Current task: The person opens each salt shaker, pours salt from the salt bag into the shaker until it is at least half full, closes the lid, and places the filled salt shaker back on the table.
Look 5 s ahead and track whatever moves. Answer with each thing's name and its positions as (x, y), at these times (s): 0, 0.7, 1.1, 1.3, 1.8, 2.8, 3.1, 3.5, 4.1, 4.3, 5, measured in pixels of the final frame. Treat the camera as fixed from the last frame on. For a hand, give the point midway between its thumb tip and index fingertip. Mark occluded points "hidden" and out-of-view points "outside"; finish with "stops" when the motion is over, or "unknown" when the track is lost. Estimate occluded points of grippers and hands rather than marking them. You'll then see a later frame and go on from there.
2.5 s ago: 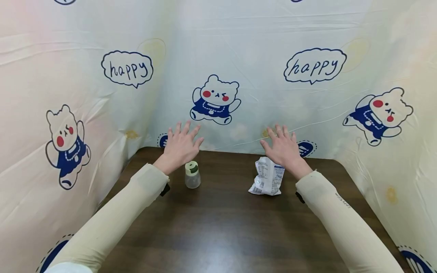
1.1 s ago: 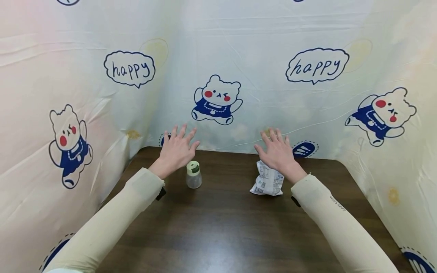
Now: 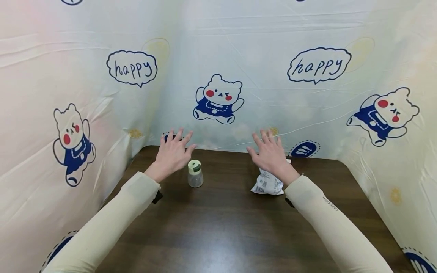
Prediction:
left hand: (187, 138) (182, 143) (181, 146) (180, 150) (179, 162) (185, 174) (188, 174) (189, 175) stops
right hand: (245, 141) (236, 143) (232, 145) unknown

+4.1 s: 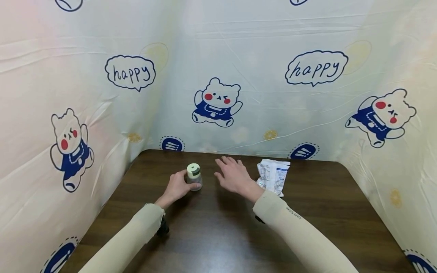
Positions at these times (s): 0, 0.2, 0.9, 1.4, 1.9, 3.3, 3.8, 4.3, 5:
right hand: (209, 167) (207, 168) (199, 171) (191, 172) stops

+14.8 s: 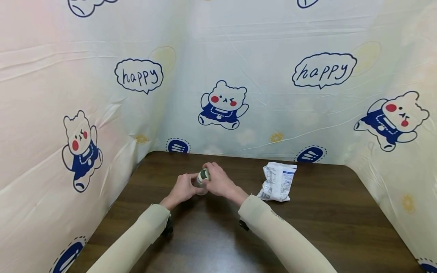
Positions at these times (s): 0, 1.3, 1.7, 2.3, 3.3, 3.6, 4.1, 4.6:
pale green shaker lid: (203, 176) (208, 181) (213, 185) (220, 193) (229, 199) (231, 201) (236, 206) (244, 216)
left hand: (199, 183) (196, 185) (196, 185) (196, 185) (189, 183) (189, 192) (192, 197) (194, 199)
right hand: (196, 175) (199, 181) (203, 184) (211, 192) (220, 198) (222, 201) (226, 206) (233, 215)

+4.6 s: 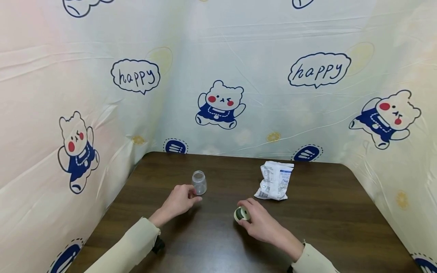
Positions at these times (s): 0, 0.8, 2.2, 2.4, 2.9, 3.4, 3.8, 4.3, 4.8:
pale green shaker lid: (242, 215) (253, 231) (259, 243) stops
left hand: (193, 199) (195, 201) (198, 202) (199, 202) (206, 201) (219, 193) (227, 185) (236, 177) (243, 170)
right hand: (231, 214) (243, 234) (248, 248) (247, 248) (246, 241) (257, 228) (262, 223) (271, 216) (276, 210)

